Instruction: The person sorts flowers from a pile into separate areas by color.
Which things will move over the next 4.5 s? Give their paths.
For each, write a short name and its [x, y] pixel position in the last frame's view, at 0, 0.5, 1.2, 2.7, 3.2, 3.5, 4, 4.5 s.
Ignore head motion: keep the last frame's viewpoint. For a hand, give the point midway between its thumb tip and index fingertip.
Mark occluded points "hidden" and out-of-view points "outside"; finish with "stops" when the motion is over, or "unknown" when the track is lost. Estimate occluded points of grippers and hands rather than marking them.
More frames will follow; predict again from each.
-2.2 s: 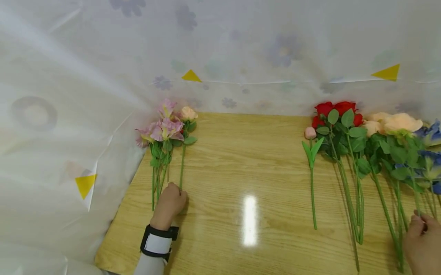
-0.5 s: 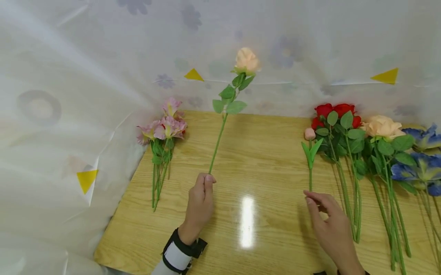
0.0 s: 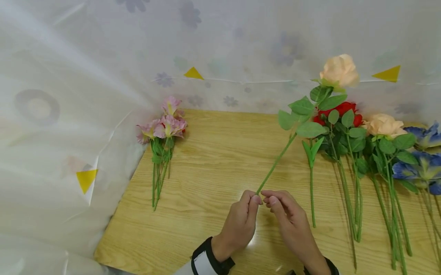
peach rose: [304, 126] [313, 132] [367, 119] [395, 154] stops
pink iris: [170, 131] [170, 131] [170, 131] [179, 136] [188, 142] [173, 125] [158, 104] [256, 133]
left hand: [262, 201] [275, 218] [205, 185] [160, 185] [166, 181] [160, 172] [177, 162] [251, 189]
right hand: [269, 198] [272, 202] [355, 191] [408, 222] [412, 221] [404, 215] [340, 195] [277, 186]

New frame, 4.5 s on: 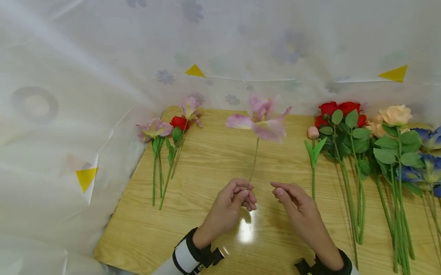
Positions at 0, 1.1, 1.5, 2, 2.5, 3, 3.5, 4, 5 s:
pink iris: [258, 134] [287, 141] [283, 154] stops
pink iris: [189, 115] [189, 115] [189, 115] [189, 115] [188, 115] [189, 114] [223, 103] [288, 115] [286, 142]
left hand: [252, 190] [193, 176] [177, 178] [180, 179] [177, 173] [193, 171] [229, 185] [273, 203] [164, 176]
right hand: [278, 188] [284, 186] [285, 190] [287, 191] [288, 193] [280, 191] [274, 186] [267, 180] [282, 193]

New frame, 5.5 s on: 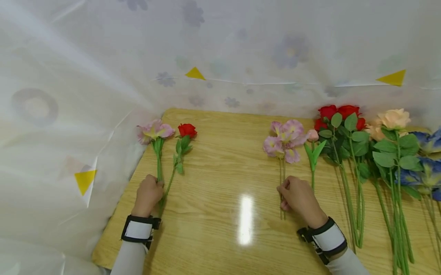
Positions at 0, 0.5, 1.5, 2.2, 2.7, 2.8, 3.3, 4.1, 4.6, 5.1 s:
pink iris: [285, 142] [279, 136] stops
pink tulip: [158, 155] [146, 144] [246, 121] [292, 133] [316, 157] [317, 158] [308, 164] stops
red rose: [181, 151] [181, 151] [181, 151] [181, 151] [181, 151] [181, 151] [182, 156] [167, 138] [209, 136] [257, 147]
left hand: [161, 185] [150, 174] [242, 163] [258, 174] [185, 165] [179, 167] [176, 179] [176, 158] [216, 160] [267, 179]
right hand: [282, 190] [283, 180] [265, 166] [289, 162] [320, 178] [321, 178] [315, 184] [310, 181] [283, 184] [257, 192]

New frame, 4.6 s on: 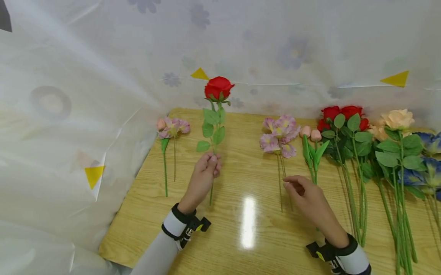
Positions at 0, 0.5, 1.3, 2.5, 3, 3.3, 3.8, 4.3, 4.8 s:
pink iris: [175, 133] [175, 133] [175, 133] [175, 133] [177, 130] [172, 121] [205, 109] [268, 120] [282, 123]
red rose: [214, 131] [259, 143] [338, 137] [354, 153] stops
left hand: [220, 158] [270, 177] [201, 158] [175, 178] [173, 162] [173, 157] [209, 154] [255, 172] [275, 182]
right hand: [286, 182] [259, 189] [343, 170] [371, 184] [367, 181] [363, 177] [314, 172] [273, 174] [272, 171]

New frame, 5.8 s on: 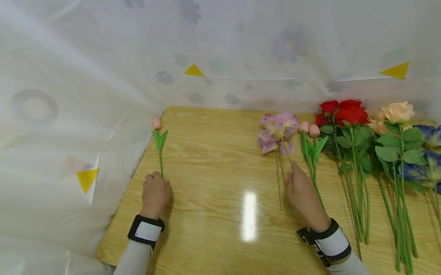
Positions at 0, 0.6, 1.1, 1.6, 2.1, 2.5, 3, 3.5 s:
pink iris: [282, 134] [279, 137] [242, 161] stops
pink tulip: [160, 152] [160, 154] [162, 136] [208, 126] [278, 139] [291, 134] [319, 152] [320, 156]
left hand: [164, 181] [166, 182] [170, 171] [211, 171] [267, 184] [279, 198] [258, 187] [252, 187]
right hand: [293, 167] [285, 178] [283, 176] [269, 177] [264, 174] [291, 167] [322, 170] [326, 173]

